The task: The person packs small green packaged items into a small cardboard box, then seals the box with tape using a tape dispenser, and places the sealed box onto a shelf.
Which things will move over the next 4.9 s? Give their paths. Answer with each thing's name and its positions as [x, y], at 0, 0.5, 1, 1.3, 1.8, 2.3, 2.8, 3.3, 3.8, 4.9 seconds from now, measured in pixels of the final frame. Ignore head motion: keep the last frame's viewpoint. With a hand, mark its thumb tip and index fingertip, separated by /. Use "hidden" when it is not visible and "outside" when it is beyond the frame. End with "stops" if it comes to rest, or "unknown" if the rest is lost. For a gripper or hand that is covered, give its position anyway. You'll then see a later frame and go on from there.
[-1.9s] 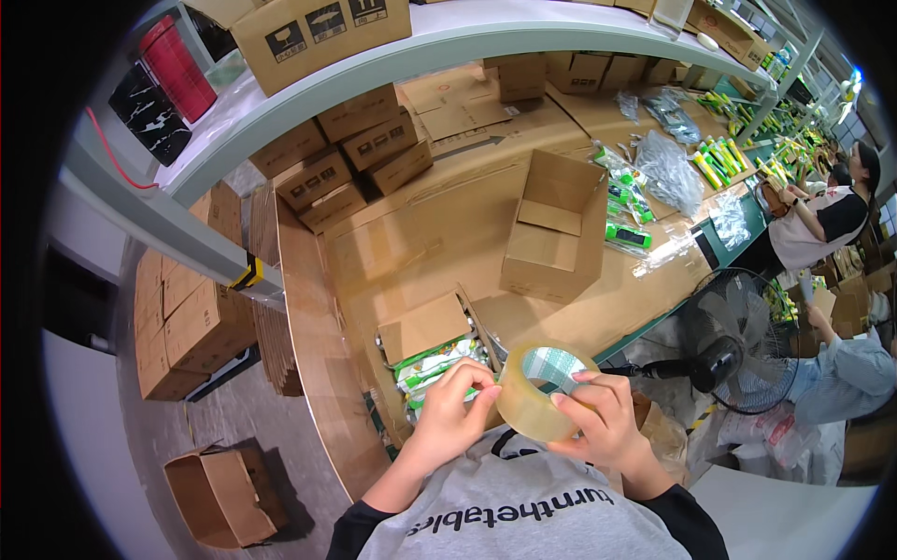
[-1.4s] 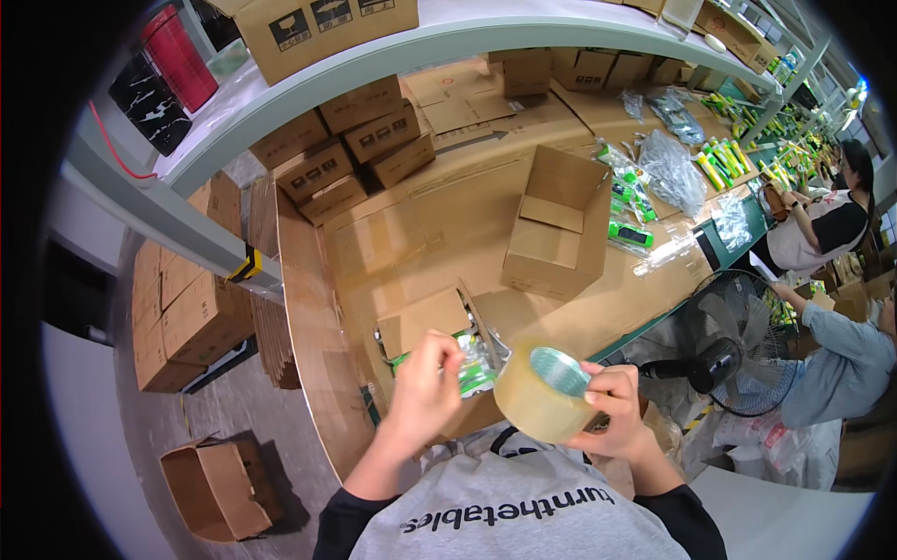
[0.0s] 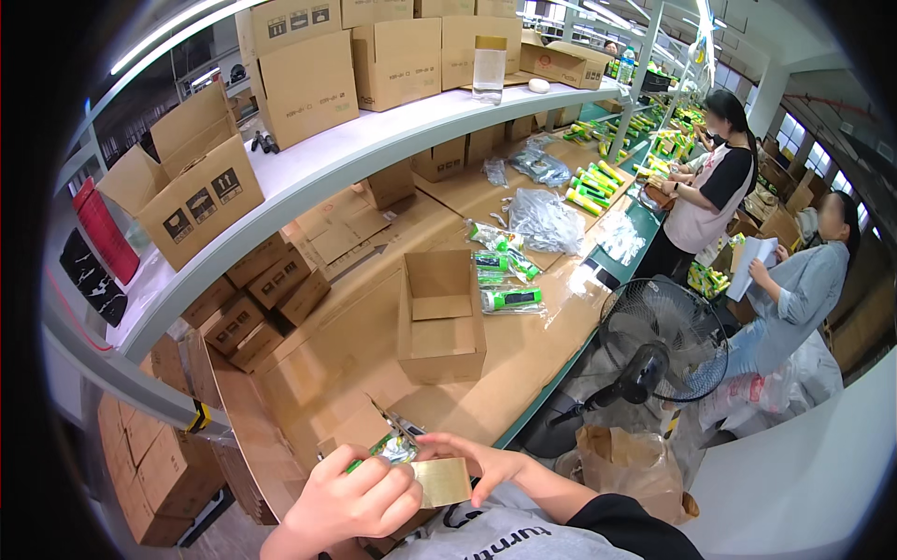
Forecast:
roll of clear packing tape: [436, 482] [486, 485] [484, 471] [470, 464] [467, 450] [430, 434] [416, 426] [403, 448] [287, 553] [262, 556]
small cardboard box of green packets: [376, 451] [376, 451] [376, 451] [376, 451] [376, 451] [376, 451] [376, 451] [376, 451] [378, 470] [373, 479]
left hand: [398, 485]/[401, 487] [408, 518]/[399, 517] [394, 510]/[373, 475] [408, 460]/[457, 450] [433, 466]/[436, 458] [395, 430]/[392, 431] [338, 465]/[332, 468] [306, 505]/[295, 504] outside outside
right hand: [481, 508]/[417, 437] [518, 497]/[468, 465] [528, 485]/[469, 459] [518, 486]/[467, 454] [515, 471]/[468, 439] [469, 462]/[428, 423] [444, 453]/[418, 411] [443, 470]/[407, 430] [407, 465]/[398, 425] [387, 512]/[357, 528]

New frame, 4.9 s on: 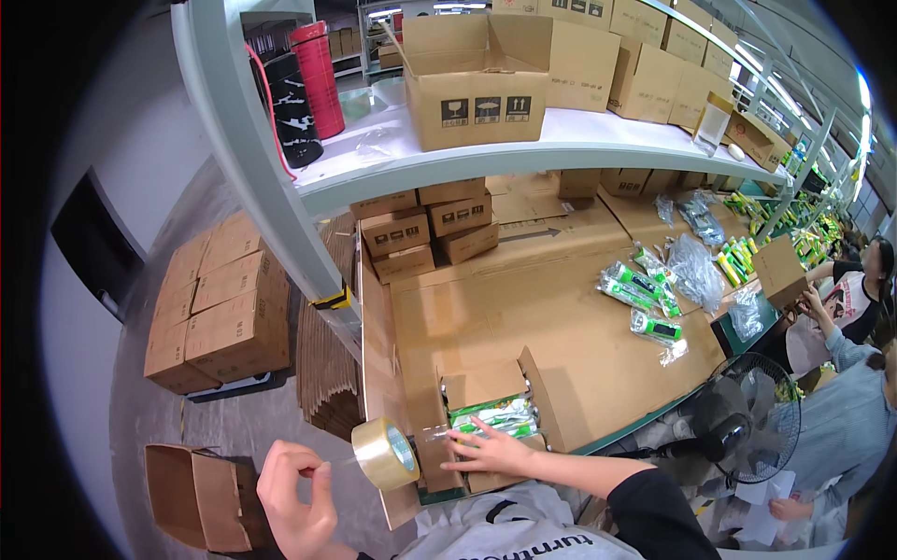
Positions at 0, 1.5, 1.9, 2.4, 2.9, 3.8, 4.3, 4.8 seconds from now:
roll of clear packing tape: [385, 454] [420, 411] [420, 403] [417, 408] [423, 413] [425, 426] stops
left hand: [325, 471]/[316, 471] [384, 405]/[380, 402] [381, 411]/[375, 409] [374, 402]/[372, 402] [390, 410]/[383, 406] [488, 455]/[482, 444] stops
right hand: [477, 459]/[443, 463] [449, 437]/[452, 400] [452, 442]/[457, 406] [469, 456]/[470, 418] unknown

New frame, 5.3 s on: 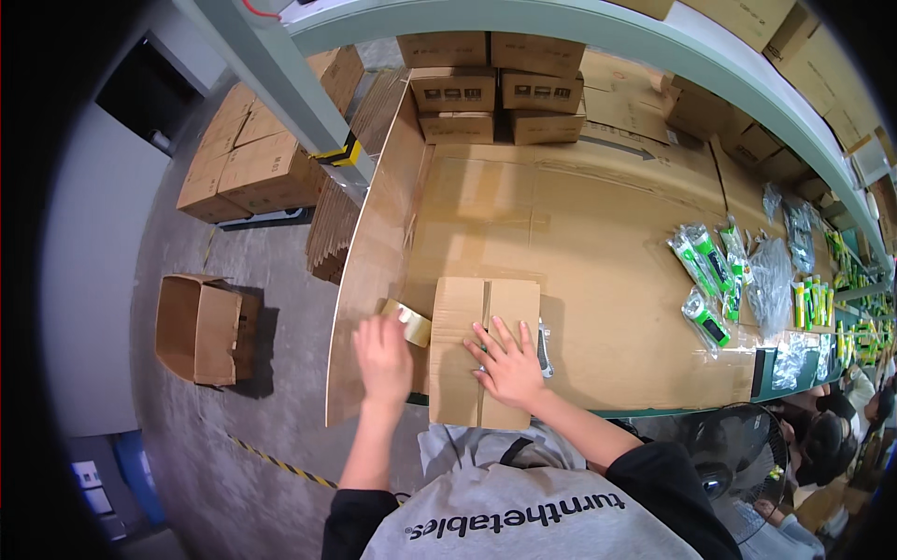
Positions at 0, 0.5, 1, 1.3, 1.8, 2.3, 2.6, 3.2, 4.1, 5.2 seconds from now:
roll of clear packing tape: [408, 323] [432, 313] [526, 319] [518, 307] [440, 258] [390, 284] [403, 283] [401, 288] [394, 286] [458, 297]
small cardboard box of green packets: [485, 350] [485, 349] [483, 354] [483, 354] [483, 354] [483, 354] [483, 354] [480, 354] [464, 348] [487, 365]
left hand: [399, 328]/[401, 315] [383, 293]/[392, 260] [496, 290]/[506, 228] [310, 231]/[274, 197] [398, 280]/[396, 273] [443, 293]/[444, 285] [448, 294]/[452, 288] [459, 299]/[451, 294] [476, 377]/[453, 333] [512, 346]/[488, 335]
right hand: [479, 374]/[473, 341] [482, 374]/[478, 336] [499, 357]/[553, 300] [542, 357]/[569, 279] [474, 289]/[434, 217] [405, 301]/[383, 260] [415, 298]/[396, 257] [414, 304]/[395, 264] [408, 302]/[388, 263] [458, 306]/[436, 266]

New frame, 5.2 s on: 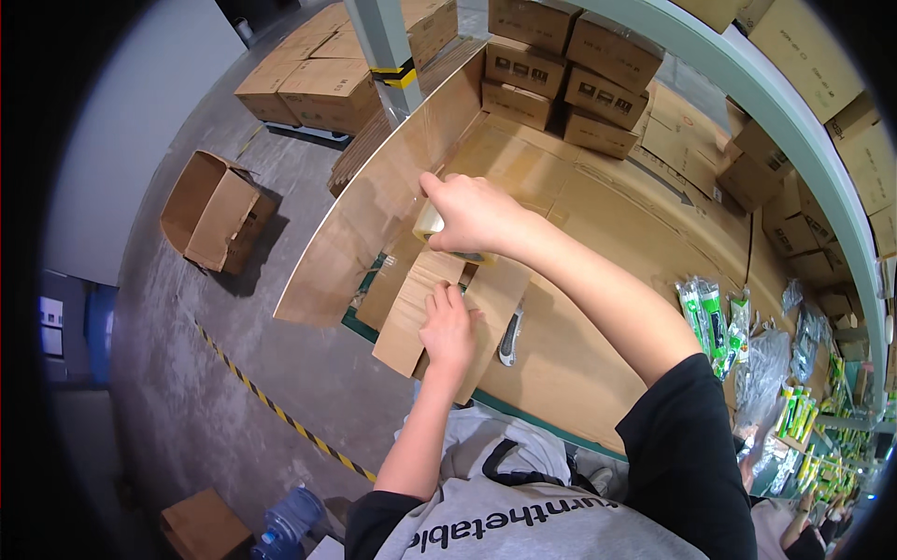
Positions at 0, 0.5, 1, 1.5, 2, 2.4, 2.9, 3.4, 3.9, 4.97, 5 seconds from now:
roll of clear packing tape: [446, 231] [473, 243] [485, 287] [495, 311] [498, 326] [493, 330] [497, 333] [489, 328] [486, 328] [493, 341] [495, 342]
small cardboard box of green packets: [448, 316] [443, 305] [416, 267] [422, 280] [438, 283] [436, 282] [444, 275] [443, 271] [472, 274] [462, 279] [466, 280]
left hand: [483, 314]/[464, 294] [506, 322]/[478, 284] [452, 307]/[445, 260] [459, 313]/[449, 269] [458, 315]/[455, 271] [456, 317]/[452, 273] [473, 284]/[469, 239] [498, 290]/[508, 251] [490, 301]/[499, 253] [479, 303]/[480, 256] [480, 302]/[481, 255]
right hand: [441, 239]/[437, 195] [480, 264]/[473, 217] [472, 302]/[470, 268] [488, 328]/[488, 297] [486, 339]/[492, 309] [481, 342]/[487, 311] [485, 341]/[492, 311] [473, 340]/[485, 309] [474, 344]/[506, 316] [477, 358]/[510, 332] [478, 358]/[511, 333]

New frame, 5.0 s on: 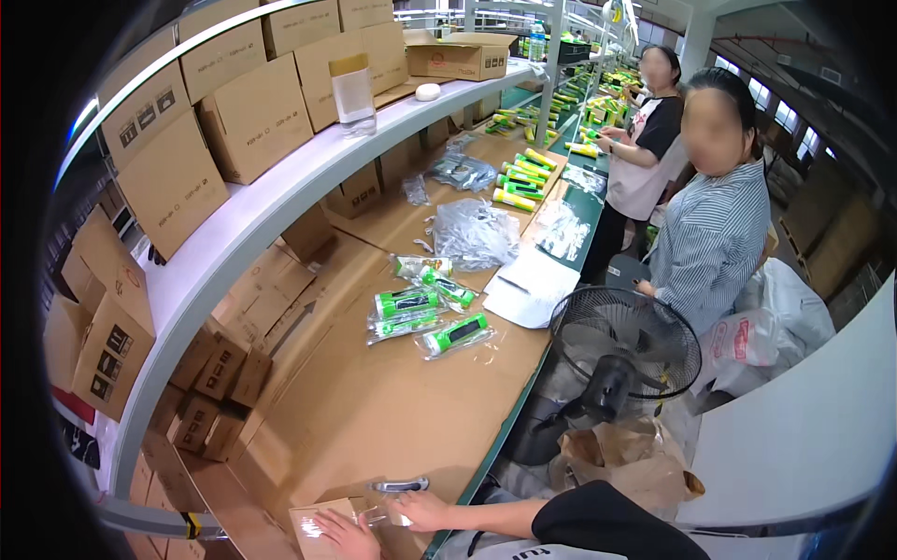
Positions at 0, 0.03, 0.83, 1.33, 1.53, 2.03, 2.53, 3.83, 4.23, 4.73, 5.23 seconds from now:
roll of clear packing tape: [401, 511] [402, 510] [403, 512] [399, 519] [409, 508] [413, 516] [400, 527] [438, 513] [442, 507] [428, 523] [436, 511]
small cardboard box of green packets: [334, 535] [334, 533] [336, 529] [332, 534] [347, 543] stops
left hand: [368, 518]/[330, 510] [367, 517]/[329, 510] [368, 513]/[328, 507] [370, 519]/[328, 514] [374, 512]/[340, 507] [359, 527]/[329, 523] [349, 532]/[323, 530] [344, 533]/[325, 524] [349, 528]/[326, 524] [348, 532]/[324, 524] [344, 534]/[320, 527]
right hand: [415, 524]/[394, 498] [416, 524]/[395, 498] [420, 527]/[395, 501] [417, 532]/[393, 506] [431, 515]/[411, 495] [437, 524]/[405, 500] [421, 539]/[389, 508] [455, 523]/[423, 510] [455, 518]/[426, 505] [448, 534]/[409, 520] [456, 523]/[419, 510]

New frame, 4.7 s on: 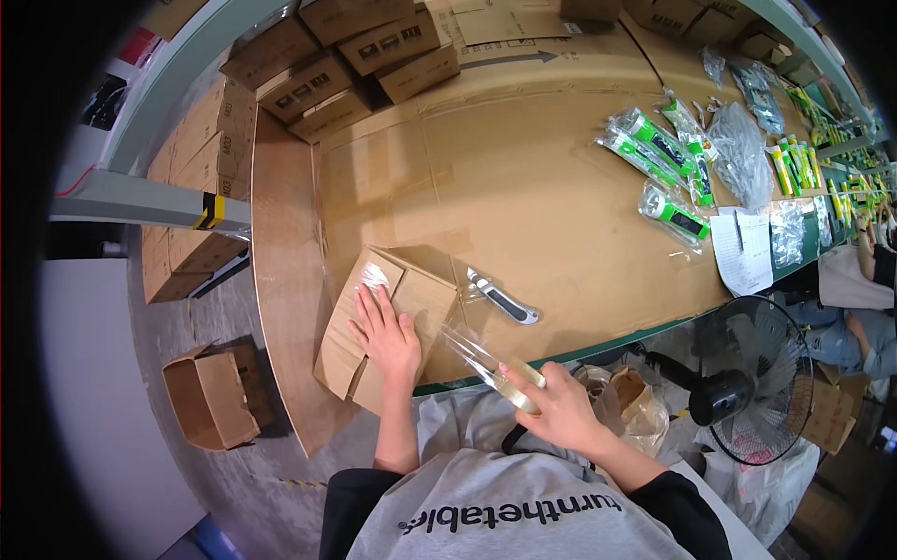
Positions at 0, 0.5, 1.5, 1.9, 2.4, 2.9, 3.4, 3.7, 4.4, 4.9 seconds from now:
roll of clear packing tape: [520, 385] [531, 372] [525, 366] [524, 366] [516, 367] [514, 364] [518, 369] [526, 371] [536, 361] [534, 362]
left hand: [403, 313]/[381, 286] [397, 311]/[374, 287] [410, 319]/[403, 293] [432, 321]/[412, 292] [454, 317]/[421, 284] [445, 311]/[421, 280] [512, 366]/[520, 367] [519, 366]/[524, 362] [506, 347]/[531, 346] [504, 345]/[529, 345]
right hand: [524, 409]/[506, 370] [534, 397]/[518, 359] [531, 392]/[515, 355] [530, 388]/[517, 353] [517, 389]/[507, 351] [512, 382]/[500, 350] [518, 384]/[522, 337] [522, 311]/[536, 277] [519, 313]/[516, 295] [502, 304]/[512, 288]

